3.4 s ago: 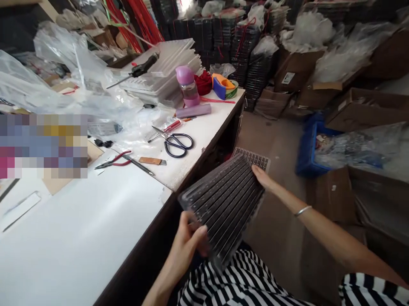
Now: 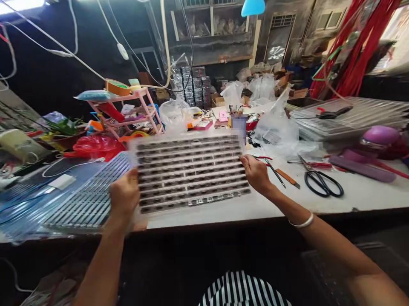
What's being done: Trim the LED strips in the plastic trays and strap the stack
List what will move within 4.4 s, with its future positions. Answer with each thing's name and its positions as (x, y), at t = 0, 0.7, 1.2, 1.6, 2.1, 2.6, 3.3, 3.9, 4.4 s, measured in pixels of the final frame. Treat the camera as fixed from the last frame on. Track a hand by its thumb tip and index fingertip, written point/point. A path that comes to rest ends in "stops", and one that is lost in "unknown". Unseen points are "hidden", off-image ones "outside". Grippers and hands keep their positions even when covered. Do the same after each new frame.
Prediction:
clear plastic tray of black LED strips: (190, 173) (221, 190) (223, 190) stops
clear ribbed plastic tray lid: hidden (221, 188) (224, 187) (227, 176) (272, 154) (277, 150) (307, 151) (322, 158) (327, 166)
left hand: (134, 174)/(138, 180) (178, 192)/(176, 184) (179, 196)/(180, 188) (161, 191)/(168, 188) (232, 230)/(235, 212) (231, 222)/(235, 207) (256, 219)/(260, 205) (260, 203)/(262, 193) (220, 164)/(219, 166)
right hand: (241, 159)/(240, 163) (258, 185)/(261, 180) (260, 180)/(261, 173) (273, 172)/(273, 162) (301, 181)/(289, 175) (305, 180)/(293, 176) (331, 195)/(323, 182) (344, 202)/(335, 186) (344, 203)/(338, 190)

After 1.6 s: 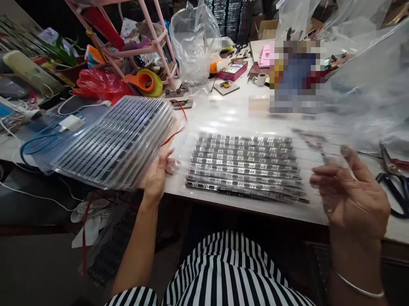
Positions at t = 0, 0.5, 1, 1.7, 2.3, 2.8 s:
clear ribbed plastic tray lid: (256, 157) (341, 135) (355, 131) outside outside outside
left hand: (164, 157)/(174, 153) (244, 224)/(254, 207) (245, 214)/(256, 201) (279, 220)/(292, 206) (295, 206)/(302, 194) (245, 134)/(242, 135)
right hand: (340, 170)/(343, 151) (378, 190)/(356, 176) (386, 192)/(364, 178) outside outside outside

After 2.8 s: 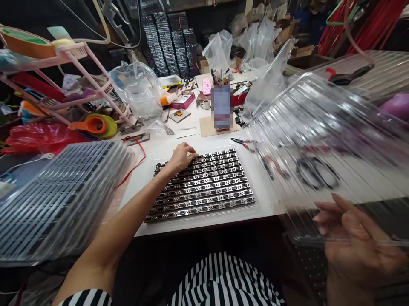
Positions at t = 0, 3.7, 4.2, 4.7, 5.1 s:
clear ribbed plastic tray lid: (329, 162) hidden (266, 155) (203, 186) (198, 185)

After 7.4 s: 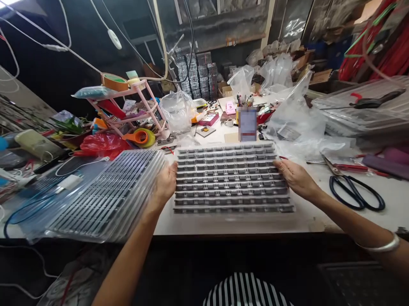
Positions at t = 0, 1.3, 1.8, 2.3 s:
clear plastic tray of black LED strips: (230, 178) (233, 196) stops
clear ribbed plastic tray lid: (230, 176) (206, 181) (167, 184) (117, 188)
left hand: (176, 164)/(179, 174) (153, 194)/(138, 180) unknown
right hand: (274, 162)/(276, 173) (287, 189)/(279, 171) (288, 194)/(280, 183) (282, 194)/(279, 186)

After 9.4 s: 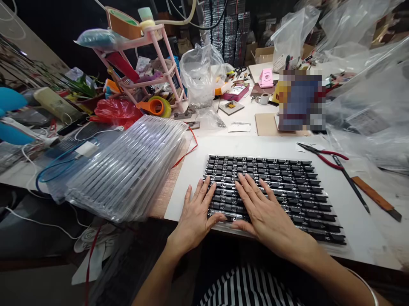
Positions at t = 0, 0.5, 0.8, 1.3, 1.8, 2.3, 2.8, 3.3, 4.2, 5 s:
clear plastic tray of black LED strips: (267, 196) (264, 195) (261, 194) (255, 192) (249, 200) (252, 201) (258, 201) (265, 198) (265, 199) (256, 195)
left hand: (225, 214)/(216, 183) (218, 212)/(204, 180) (218, 211)/(206, 182) (216, 206)/(209, 181) (213, 226)/(202, 191) (209, 222)/(190, 191) (212, 223)/(193, 193) (214, 227)/(193, 192) (220, 233)/(207, 196) (272, 234)/(258, 191)
right hand: (230, 224)/(235, 185) (328, 211)/(332, 182) (349, 205)/(343, 190) (343, 208)/(337, 192) (337, 245)/(346, 215) (338, 256)/(378, 227) (337, 250)/(371, 224) (335, 255)/(357, 222) (330, 252)/(345, 223) (326, 248)/(348, 223)

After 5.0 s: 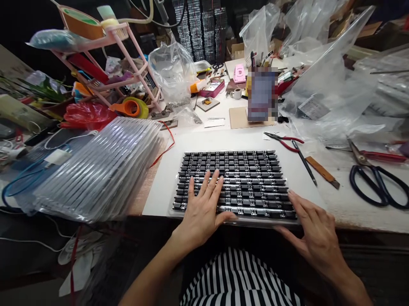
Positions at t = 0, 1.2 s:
left hand: (235, 214)/(223, 179) (271, 238)/(260, 191)

